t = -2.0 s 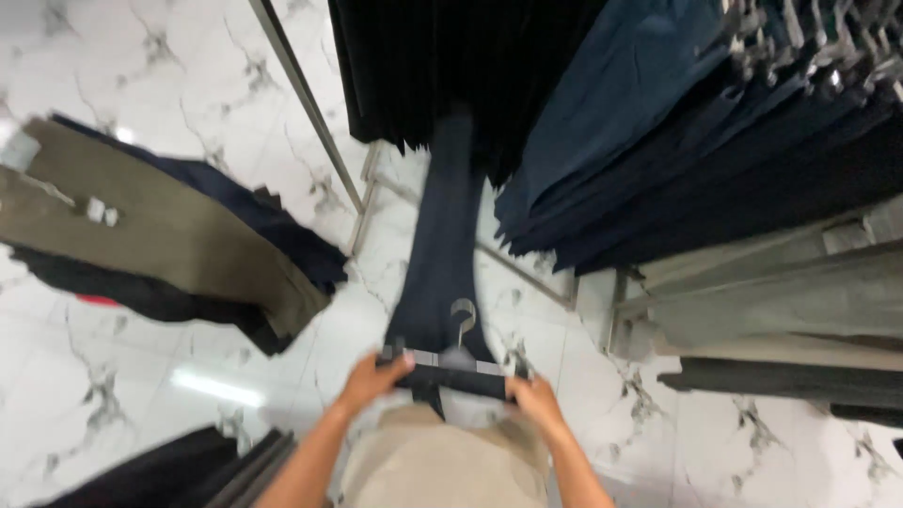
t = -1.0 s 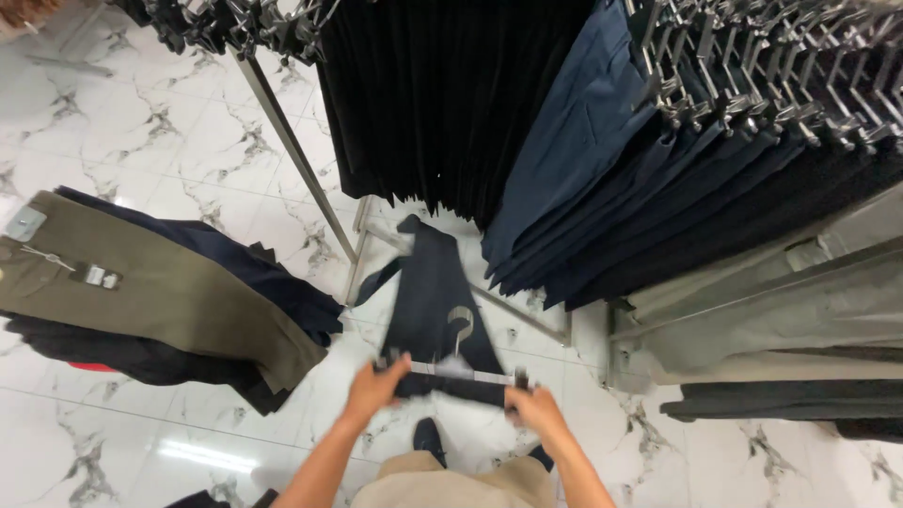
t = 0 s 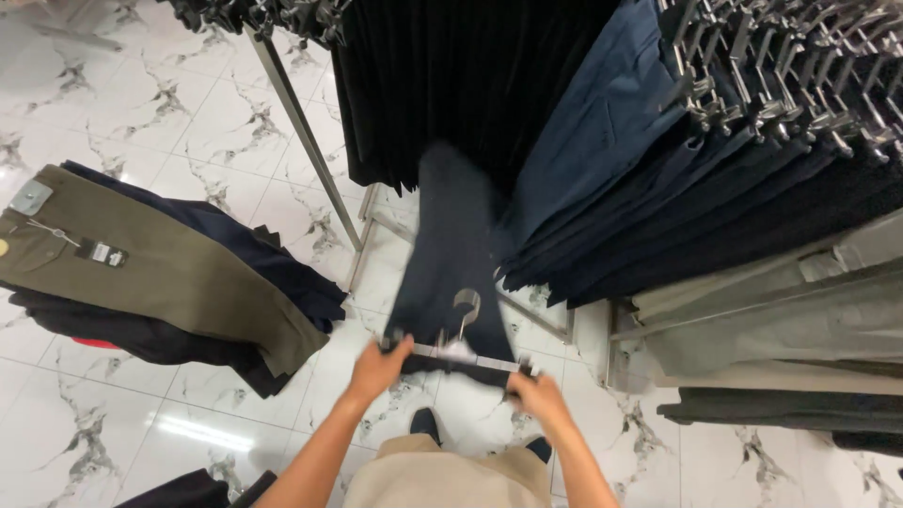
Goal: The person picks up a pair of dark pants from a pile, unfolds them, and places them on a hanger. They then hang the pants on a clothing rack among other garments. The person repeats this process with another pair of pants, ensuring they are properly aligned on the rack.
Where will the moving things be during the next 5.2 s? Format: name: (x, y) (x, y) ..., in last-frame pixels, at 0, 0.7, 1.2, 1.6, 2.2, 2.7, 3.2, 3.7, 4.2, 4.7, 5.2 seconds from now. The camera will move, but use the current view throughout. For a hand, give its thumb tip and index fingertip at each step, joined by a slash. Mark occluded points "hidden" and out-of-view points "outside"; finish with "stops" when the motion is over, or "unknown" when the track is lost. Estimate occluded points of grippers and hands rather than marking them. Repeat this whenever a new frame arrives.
dark navy pants on a clip hanger: (451, 282) (450, 263) (453, 379) (456, 306) (466, 231) (472, 208) (485, 131) (547, 74) (559, 86) (586, 64) (622, 53)
left hand: (419, 338)/(396, 345) (395, 260)/(361, 233) (400, 367)/(398, 359) (434, 308)/(427, 296) (440, 225)/(434, 216) (443, 175)/(443, 178) (450, 120)/(449, 105) (465, 187)/(476, 196) (510, 156)/(522, 171) (635, 23)/outside (704, 24)/(689, 14)
right hand: (503, 386)/(510, 388) (562, 323)/(555, 300) (524, 371)/(518, 356) (495, 294)/(507, 276) (501, 216)/(511, 220) (570, 145)/(552, 159) (564, 43)/(551, 60) outside outside/(675, 3) (684, 89)/(688, 90) (704, 108)/(692, 112)

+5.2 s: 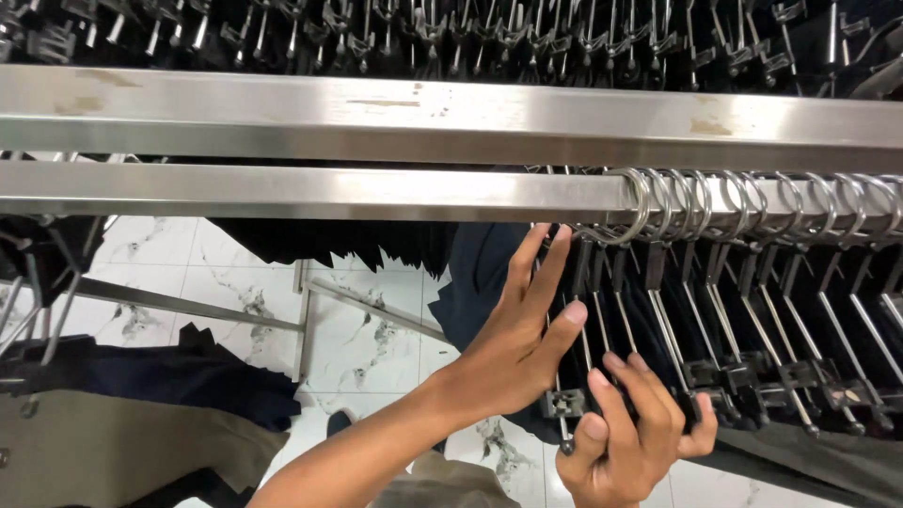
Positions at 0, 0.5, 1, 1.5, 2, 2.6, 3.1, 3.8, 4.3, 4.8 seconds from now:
dark navy pants on a clip hanger: (487, 289) (483, 299) (489, 302) (478, 308) (483, 324) (485, 334) (475, 331) (477, 365) (408, 391) (357, 392)
left hand: (579, 308)/(567, 231) (562, 300)/(561, 226) (446, 334)/(468, 313) (416, 391)/(431, 390) (436, 299)/(435, 279) (443, 288)/(444, 288) (417, 308)/(426, 328) (409, 394)/(376, 424) (318, 359)/(339, 387) (268, 449)/(307, 440)
right hand: (601, 410)/(590, 377) (596, 446)/(601, 454) (493, 410)/(519, 397) (471, 354)/(476, 406) (481, 393)/(494, 434) (504, 410)/(519, 447) (522, 406)/(509, 405) (461, 427)/(462, 411) (463, 480)/(448, 468) (344, 468)/(355, 464)

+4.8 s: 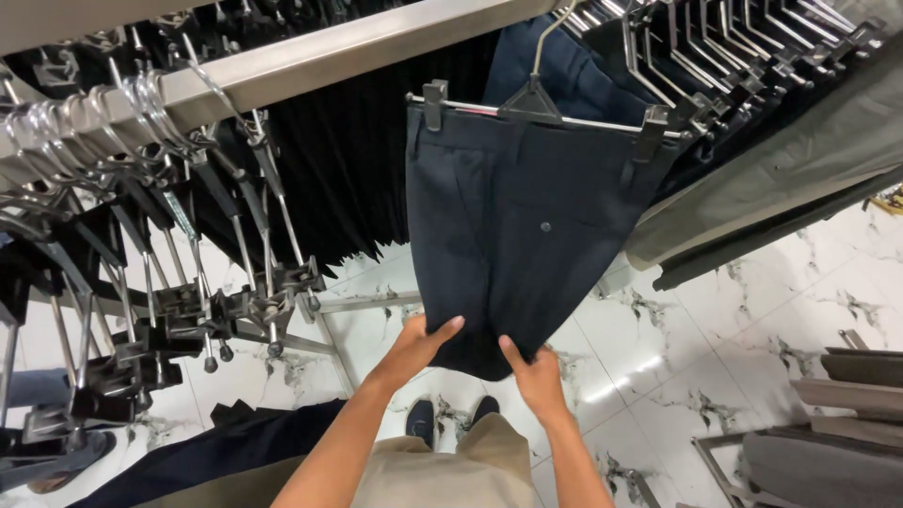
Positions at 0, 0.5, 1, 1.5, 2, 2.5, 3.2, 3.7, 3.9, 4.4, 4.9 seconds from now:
dark navy pants on a clip hanger: (511, 233) (504, 238) (496, 249) (501, 258) (518, 285) (521, 329) (559, 406) (529, 366) (542, 398) (525, 395) (503, 396)
left hand: (463, 316)/(474, 315) (431, 309)/(421, 349) (448, 354)/(460, 327) (443, 366)/(460, 384) (467, 393)/(450, 435) (476, 483)/(488, 468) outside/(490, 506) outside outside outside outside
right hand: (503, 338)/(502, 344) (551, 328)/(536, 328) (508, 341)/(503, 340) (493, 383)/(488, 387) (538, 398)/(525, 397) (561, 453)/(571, 481) (600, 492)/(557, 486) (562, 497)/outside (559, 507)/outside outside outside

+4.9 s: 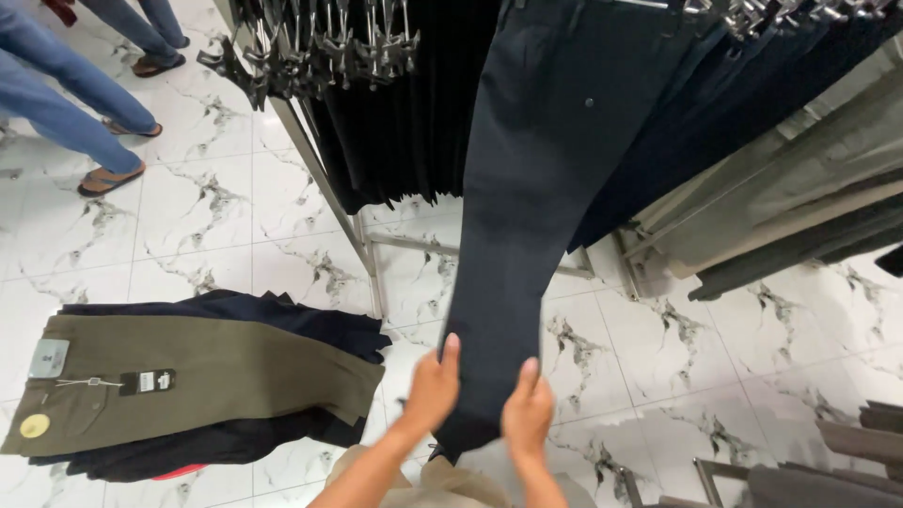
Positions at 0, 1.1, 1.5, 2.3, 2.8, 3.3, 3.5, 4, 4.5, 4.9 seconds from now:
dark navy pants on a clip hanger: (519, 205) (425, 262) (388, 295) (426, 250) (412, 235) (292, 292) (259, 286) (279, 284) (277, 278) (292, 271)
left hand: (453, 337)/(455, 377) (337, 388)/(329, 429) (322, 435)/(343, 423) (370, 373)/(377, 382) (299, 378)/(302, 417) (162, 421)/(206, 445) (138, 465)/(115, 473) (152, 426)/(127, 460) (141, 418)/(182, 432) (197, 413)/(167, 441)
right hand: (533, 364)/(516, 389) (379, 425)/(361, 446) (373, 407)/(358, 434) (423, 366)/(412, 380) (391, 399)/(368, 420) (258, 466)/outside (209, 476)/outside (223, 490)/(207, 506) (204, 490)/(247, 454) (236, 475)/(275, 448)

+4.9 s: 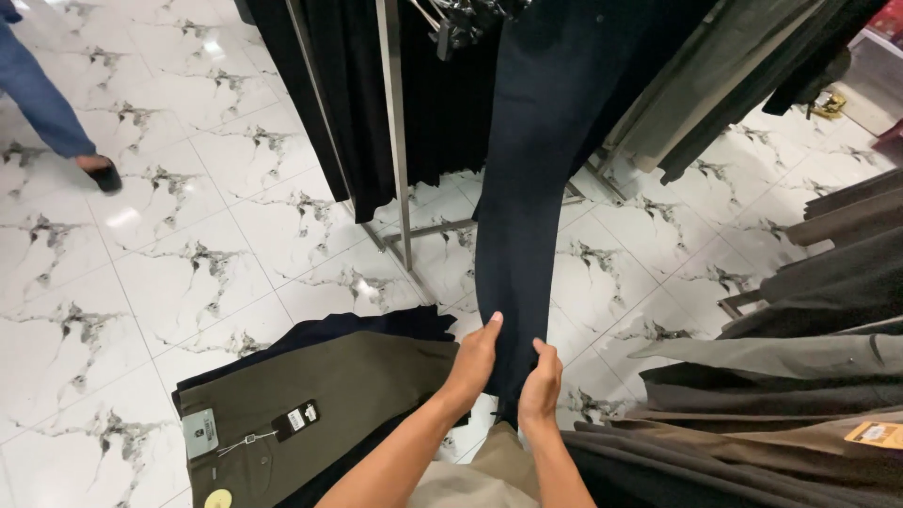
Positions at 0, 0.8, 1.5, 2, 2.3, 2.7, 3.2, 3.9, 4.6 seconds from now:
dark navy pants on a clip hanger: (529, 169) (534, 152) (575, 89) (592, 74) (589, 84) (596, 83) (607, 83) (591, 67) (579, 57)
left hand: (499, 314)/(487, 346) (479, 304)/(474, 294) (543, 229)/(550, 256) (594, 214)/(603, 240) (587, 212)/(593, 247) (578, 227)/(584, 229) (594, 195)/(599, 224) (585, 160)/(596, 191) (586, 136)/(589, 148)
right hand: (550, 348)/(539, 339) (554, 333)/(550, 321) (620, 236)/(635, 265) (628, 218)/(592, 240) (646, 221)/(624, 244) (646, 239)/(643, 234) (678, 202)/(678, 235) (656, 155)/(629, 177) (616, 159)/(606, 161)

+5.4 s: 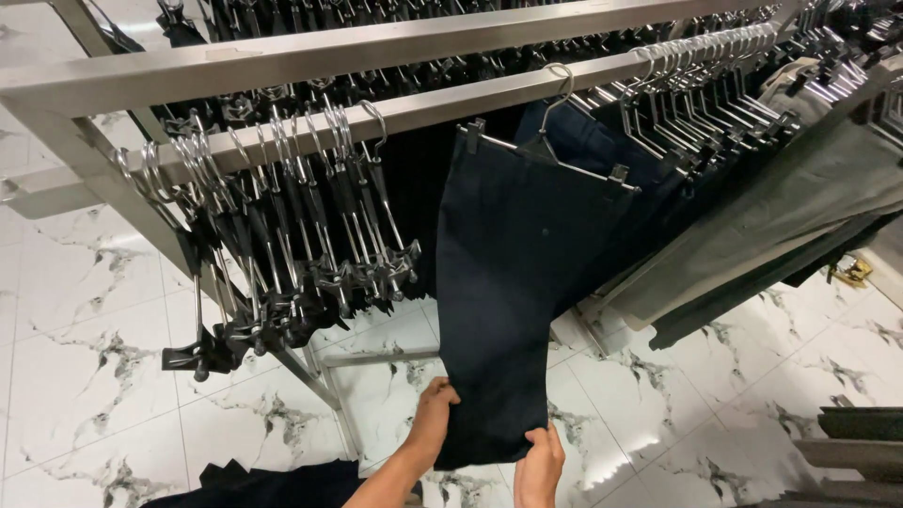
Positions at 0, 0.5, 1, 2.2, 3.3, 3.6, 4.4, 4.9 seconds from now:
dark navy pants on a clip hanger: (505, 282) (505, 286) (508, 279) (560, 276) (547, 255) (523, 254) (517, 251) (496, 232)
left hand: (457, 398)/(457, 393) (466, 377)/(460, 422) (481, 370)/(496, 375) (548, 352)/(563, 373) (514, 294)/(513, 310) (489, 290)/(482, 274) (447, 263)/(434, 261) (507, 310)/(502, 303)
right hand: (529, 432)/(529, 427) (542, 409)/(516, 419) (540, 384)/(525, 379) (622, 345)/(591, 357) (596, 293)/(582, 294) (567, 300)/(564, 288) (554, 288)/(539, 304) (527, 326)/(524, 324)

